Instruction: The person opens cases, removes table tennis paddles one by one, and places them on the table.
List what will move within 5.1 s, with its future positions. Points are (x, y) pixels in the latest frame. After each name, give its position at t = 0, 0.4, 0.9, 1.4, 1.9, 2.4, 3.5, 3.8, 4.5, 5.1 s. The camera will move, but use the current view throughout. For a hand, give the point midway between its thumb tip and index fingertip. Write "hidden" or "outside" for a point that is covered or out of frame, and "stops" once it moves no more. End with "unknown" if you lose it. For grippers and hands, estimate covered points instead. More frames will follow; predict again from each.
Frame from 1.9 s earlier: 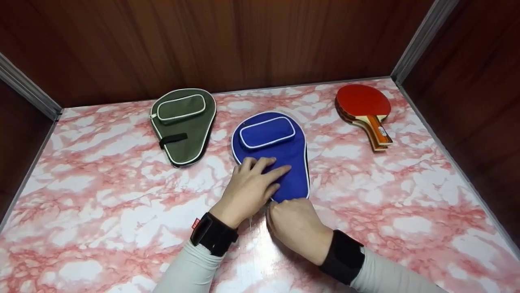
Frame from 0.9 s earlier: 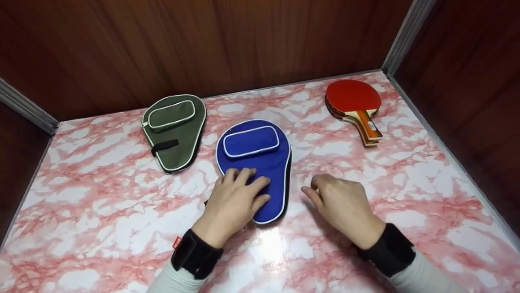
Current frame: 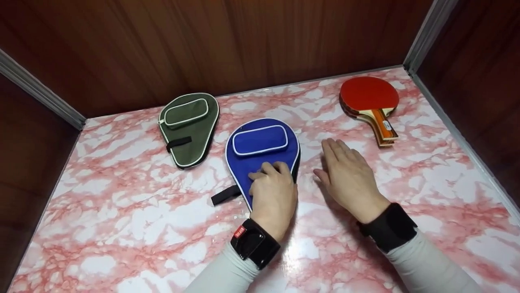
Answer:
blue paddle case: (264, 161) (264, 161) (260, 162) (249, 167) (241, 173) (235, 175) (234, 176) stops
red paddle with purple striped handle: hidden hidden (272, 160) (272, 160) (272, 160) (261, 159) (260, 155) (263, 153) (300, 122) (303, 117)
left hand: (287, 169) (280, 170) (269, 175) (246, 188) (223, 202) (216, 209) (217, 212) stops
right hand: (324, 154) (319, 158) (316, 161) (315, 162) (285, 174) (277, 189) (288, 172) (292, 171) (322, 133) (322, 132)

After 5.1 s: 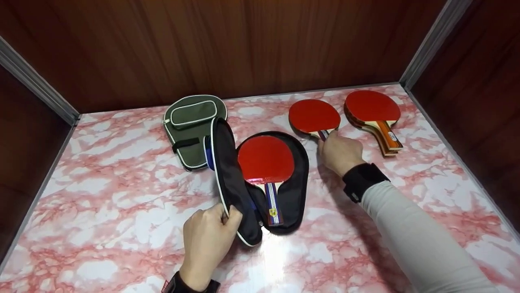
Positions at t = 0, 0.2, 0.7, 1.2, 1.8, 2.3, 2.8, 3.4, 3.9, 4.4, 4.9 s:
red paddle with purple striped handle: (317, 125) (316, 125) (316, 126) (317, 127) (317, 126) (316, 126) (305, 131) stops
red paddle with purple striped handle: (267, 171) (267, 171) (267, 171) (267, 171) (267, 171) (267, 171) (267, 171) (267, 171) (269, 171) (270, 169) (278, 168)
right hand: (332, 140) (330, 142) (327, 145) (327, 145) (328, 145) (327, 143) (321, 156) (275, 201) (281, 199) (288, 194) (300, 189)

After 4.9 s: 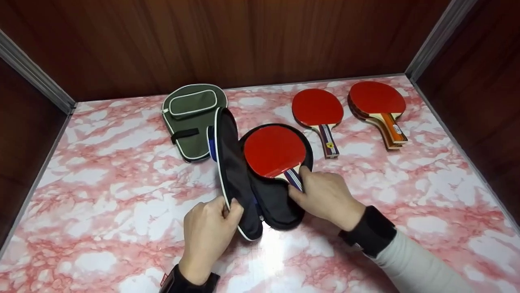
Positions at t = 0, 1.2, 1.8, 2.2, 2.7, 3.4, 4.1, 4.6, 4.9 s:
blue paddle case: (256, 174) (256, 175) (256, 174) (256, 174) (256, 174) (257, 173) (278, 171) stops
red paddle with purple striped handle: (280, 161) (322, 117) (323, 113) (322, 113) (322, 113) (323, 114) (327, 114) stops
left hand: (235, 209) (234, 210) (234, 210) (234, 210) (234, 210) (236, 208) (273, 195) (295, 197) (301, 202)
right hand: (302, 182) (334, 139) (334, 133) (333, 135) (333, 138) (335, 135) (343, 153) (342, 156) (341, 158)

